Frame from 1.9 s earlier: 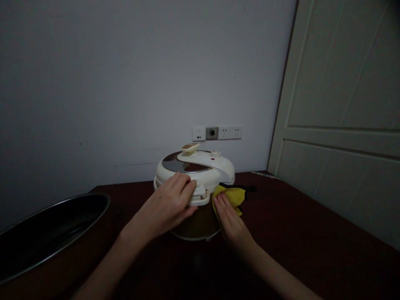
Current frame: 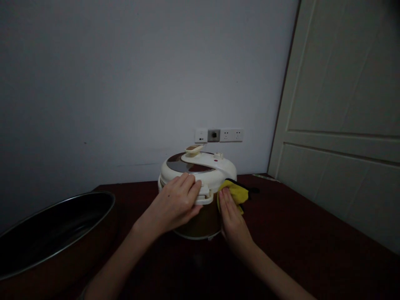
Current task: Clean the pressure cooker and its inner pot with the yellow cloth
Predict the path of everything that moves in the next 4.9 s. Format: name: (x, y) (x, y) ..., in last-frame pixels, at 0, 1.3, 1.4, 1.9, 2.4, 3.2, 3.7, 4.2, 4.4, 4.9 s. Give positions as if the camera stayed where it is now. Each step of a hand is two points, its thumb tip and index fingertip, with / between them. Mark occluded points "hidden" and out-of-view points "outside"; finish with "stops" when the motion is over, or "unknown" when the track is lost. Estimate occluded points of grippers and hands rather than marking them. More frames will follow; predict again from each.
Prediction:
yellow cloth: (235, 193) (236, 198) (236, 204) (200, 235) (181, 235) (260, 164) (239, 184) (232, 161) (227, 154) (235, 173)
left hand: (199, 202)/(201, 187) (200, 201)/(202, 186) (200, 201)/(202, 187) (200, 203)/(200, 188) (199, 202)/(201, 186) (199, 206)/(202, 184) (153, 160)/(155, 157) (159, 172)/(163, 172) (160, 174)/(162, 173) (160, 175)/(162, 174)
right hand: (226, 214)/(220, 196) (226, 215)/(220, 201) (231, 222)/(222, 209) (194, 258)/(184, 251) (160, 246)/(155, 240) (270, 167)/(274, 151) (239, 163)/(236, 159) (219, 172)/(218, 168) (217, 163)/(215, 160) (229, 180)/(231, 174)

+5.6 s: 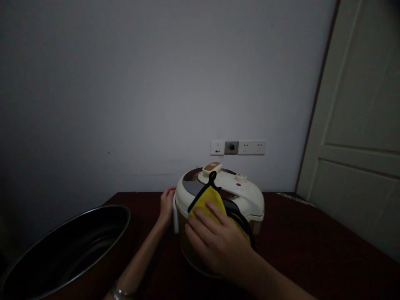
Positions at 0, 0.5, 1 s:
yellow cloth: (214, 208) (230, 213) (211, 221)
right hand: (193, 240)/(185, 232) (231, 243)/(216, 235) (201, 271)/(187, 251)

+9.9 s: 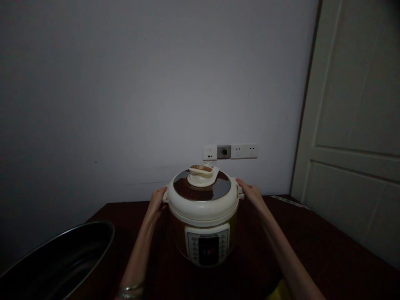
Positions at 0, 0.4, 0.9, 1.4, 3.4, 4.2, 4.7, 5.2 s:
hinged pressure cooker lid: (202, 189) (202, 189) (202, 189) (201, 190) (266, 152) (270, 154) stops
dark-lined inner pot: (59, 265) (59, 265) (59, 265) (59, 265) (59, 265) (59, 265) (59, 265) outside
left hand: (168, 187)/(168, 194) (168, 190)/(168, 196) (168, 189)/(167, 199) (167, 189)/(166, 199) (165, 190)/(166, 199) (160, 186)/(158, 184) (75, 203)/(79, 200) outside
right hand: (237, 180)/(236, 191) (236, 180)/(236, 191) (233, 182)/(241, 175) (189, 175)/(198, 170) (275, 149)/(272, 150) (287, 223)/(276, 221) outside/(140, 278) (91, 275)/(117, 254)

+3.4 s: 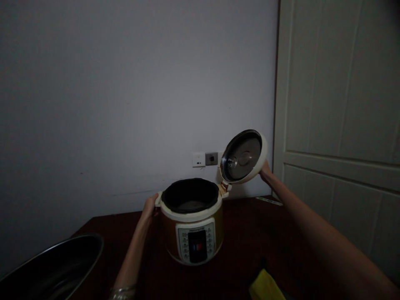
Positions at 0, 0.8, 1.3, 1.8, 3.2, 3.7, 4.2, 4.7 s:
dark-lined inner pot: (56, 271) (56, 271) (56, 271) outside outside outside outside outside
left hand: (159, 194)/(159, 202) (154, 191)/(152, 189) (74, 208)/(77, 206) outside outside outside outside outside
right hand: (252, 154)/(250, 155) (260, 213)/(254, 214) outside/(136, 270) (89, 272)/(112, 256) outside outside/(264, 299) outside/(260, 299) outside/(267, 294)

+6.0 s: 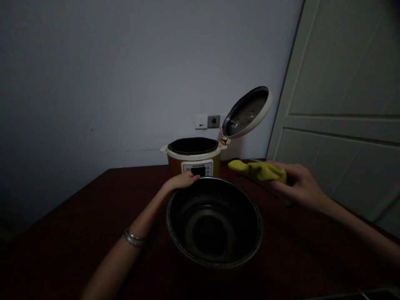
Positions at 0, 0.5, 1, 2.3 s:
yellow cloth: (261, 172) (198, 230) (191, 222) (207, 234)
right hand: (261, 182)/(252, 174) (220, 243)/(206, 245) (204, 235)/(192, 232) (221, 247)/(223, 256)

